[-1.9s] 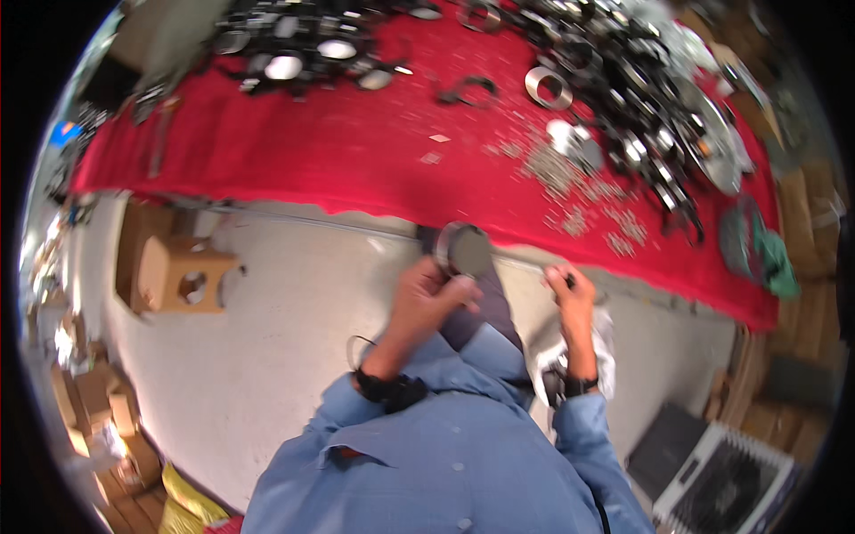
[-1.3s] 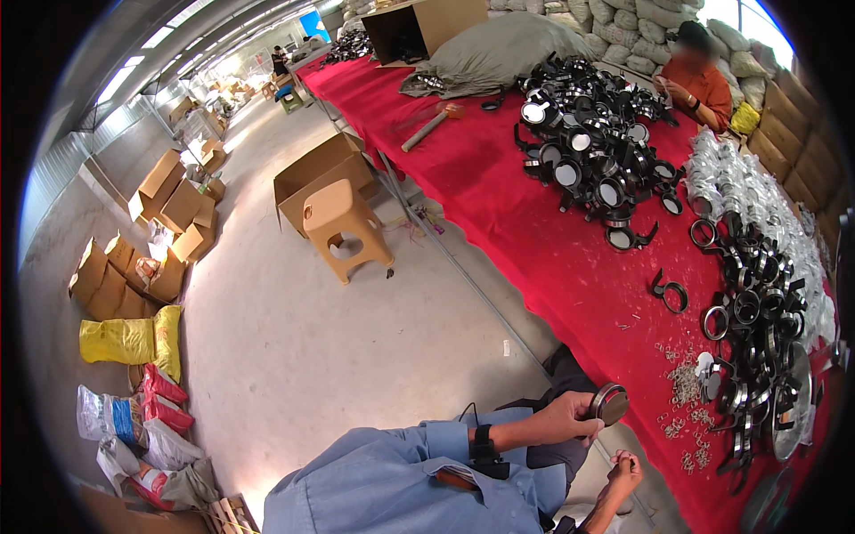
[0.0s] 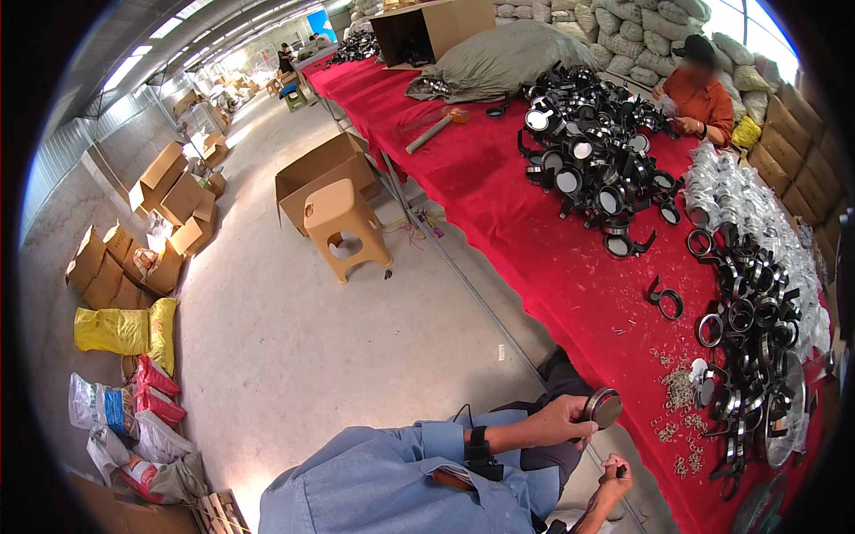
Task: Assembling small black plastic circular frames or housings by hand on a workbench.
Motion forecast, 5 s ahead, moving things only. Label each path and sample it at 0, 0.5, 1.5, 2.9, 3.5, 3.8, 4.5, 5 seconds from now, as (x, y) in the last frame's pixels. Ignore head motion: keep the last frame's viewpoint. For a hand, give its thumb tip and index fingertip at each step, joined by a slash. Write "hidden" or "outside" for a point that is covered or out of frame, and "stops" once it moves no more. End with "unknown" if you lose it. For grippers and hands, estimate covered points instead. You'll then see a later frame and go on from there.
black ring frame with handle and metal lid: (603, 407) (602, 410) (590, 406) hidden (590, 404) (591, 403) (588, 406) (588, 419)
left hand: (595, 430)/(601, 423) (595, 432)/(600, 427) (577, 424)/(583, 420) unknown
right hand: (610, 460)/(611, 459) (607, 460)/(611, 458) (625, 467)/(609, 477) (604, 472)/(605, 467) (616, 473)/(617, 463) (623, 472)/(609, 463) (631, 477)/(618, 478) (605, 443)/(607, 433)

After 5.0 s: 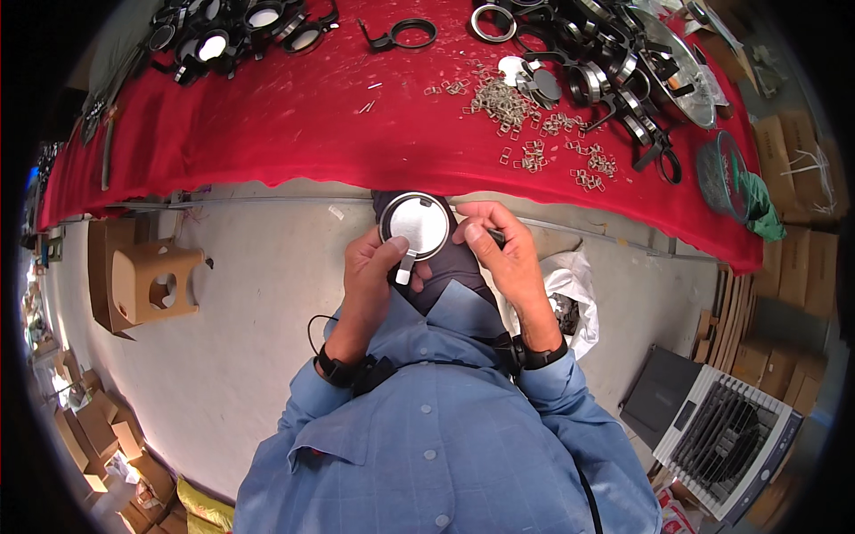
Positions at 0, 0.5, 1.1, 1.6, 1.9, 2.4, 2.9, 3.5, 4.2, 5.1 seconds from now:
black ring frame with handle and metal lid: (415, 226) (432, 228) (435, 225) (435, 228) (437, 234) (413, 221) (407, 230) (403, 226) (372, 233) (359, 233)
small black hand tool: (496, 238) (479, 235) (485, 230) (478, 233) (482, 231) (524, 165) (478, 218) (456, 223) (409, 108) (412, 165)
small wire spring: hidden hidden hidden hidden hidden hidden (430, 216) (407, 219) hidden hidden
left hand: (400, 236)/(422, 233) (417, 237)/(440, 236) (423, 246)/(437, 232) (426, 245)/(438, 229) (432, 276)/(443, 240) (410, 257)/(419, 232) (401, 230)/(411, 216) (399, 223)/(409, 213) (363, 231)/(374, 221) (351, 236)/(356, 221)
right hand: (464, 229)/(461, 214) (448, 233)/(441, 200) (461, 214)/(447, 202) (449, 221)/(443, 209) (460, 216)/(445, 220) (514, 158)/(524, 148) (446, 209)/(441, 204) (422, 222)/(419, 216) (396, 115)/(390, 100) (394, 165)/(381, 154)

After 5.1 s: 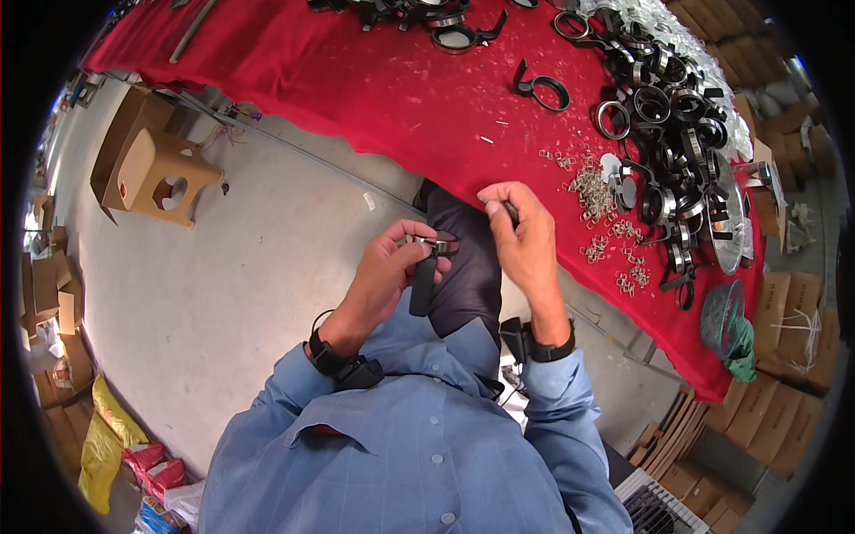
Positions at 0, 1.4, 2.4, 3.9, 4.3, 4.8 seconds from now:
small black hand tool: (510, 212) (473, 259) (477, 263) (468, 264) (477, 263) (475, 263)
right hand: (495, 204)/(488, 189) (446, 252)/(447, 244) (454, 254)/(455, 249) (449, 256)/(452, 253) (455, 253)/(455, 251) (455, 252)/(459, 253)

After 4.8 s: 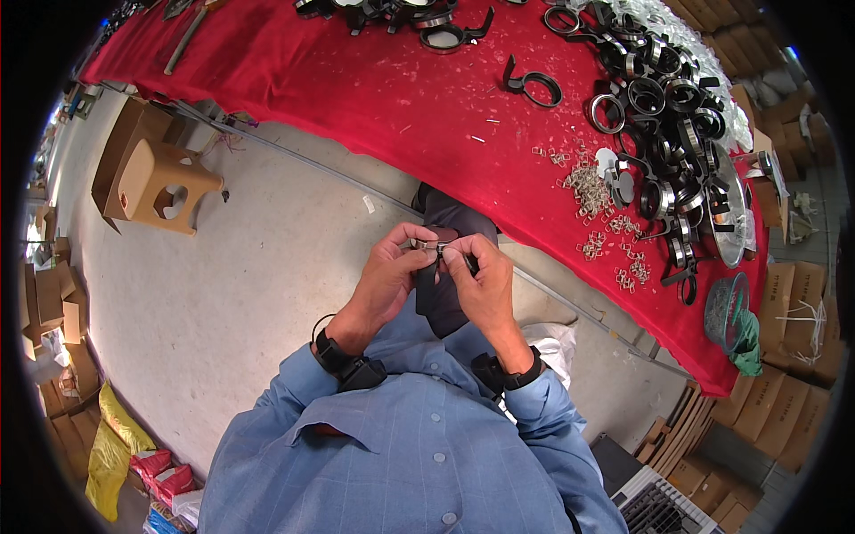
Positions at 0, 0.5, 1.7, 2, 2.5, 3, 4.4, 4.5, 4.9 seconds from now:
black ring frame with handle and metal lid: (429, 246) (434, 237) (424, 201) (424, 196) (441, 200) (437, 199) hidden hidden hidden
black ring frame with handle and steel band: (540, 89) (540, 89) (540, 89) (540, 89) (540, 89) (540, 89) (487, 89) (483, 121) (491, 162)
round metal lid with tab: hidden hidden hidden hidden hidden (639, 187) (632, 179) (632, 187) (616, 191)
small black hand tool: (470, 263) (479, 260) (479, 250) (465, 243) (464, 258) (486, 259) (640, 209) (644, 219) (628, 243)
left hand: (428, 252)/(432, 237) (440, 254)/(441, 237) (435, 249)/(428, 223) (453, 257)/(445, 229) (458, 258)/(461, 232) (440, 219)/(445, 180) (465, 94)/(483, 91) (469, 117)/(489, 115) (473, 164)/(491, 159)
right hand: (450, 252)/(454, 253) (454, 249)/(450, 257) (467, 250)/(468, 237) (429, 252)/(460, 234) (448, 252)/(465, 253) (471, 260)/(480, 249) (631, 194)/(635, 187) (631, 202)/(633, 198) (625, 228)/(627, 223)

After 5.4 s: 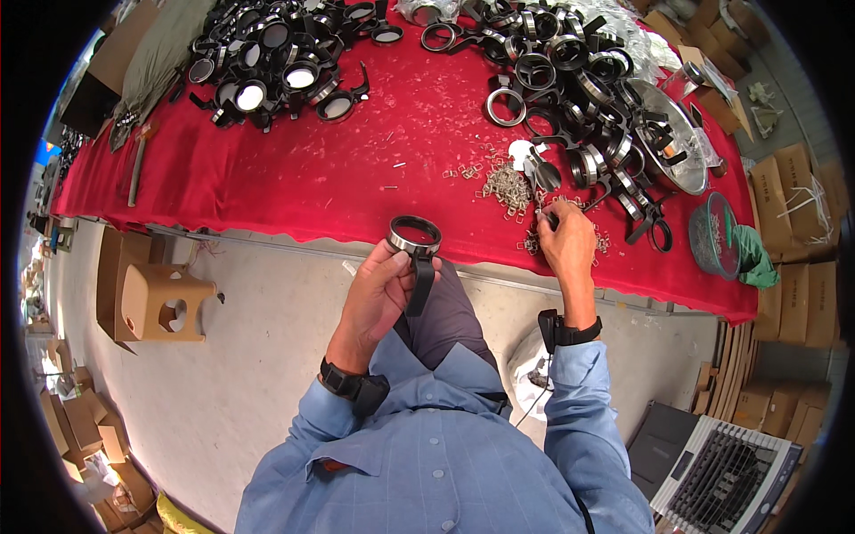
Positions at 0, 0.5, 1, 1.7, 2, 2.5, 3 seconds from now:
black ring frame with handle and steel band: (414, 236) (420, 238) (420, 240) (424, 246) (422, 250) (419, 250) (416, 254)
round metal lid with tab: (533, 176) (508, 183) (479, 213) (437, 234) (425, 242) (424, 243) (418, 252)
small black hand tool: (552, 220) (556, 227) (529, 237) (490, 268) (477, 276) stops
left hand: (400, 251)/(414, 232) (417, 260)/(425, 238) (418, 263)/(426, 241) (426, 263)/(429, 245) (427, 266)/(431, 252) (423, 267)/(426, 260) (423, 272)/(427, 259)
right hand: (542, 218)/(551, 208) (537, 210)/(535, 213) (514, 228)/(515, 223) (469, 259)/(473, 255) (458, 268)/(462, 262) stops

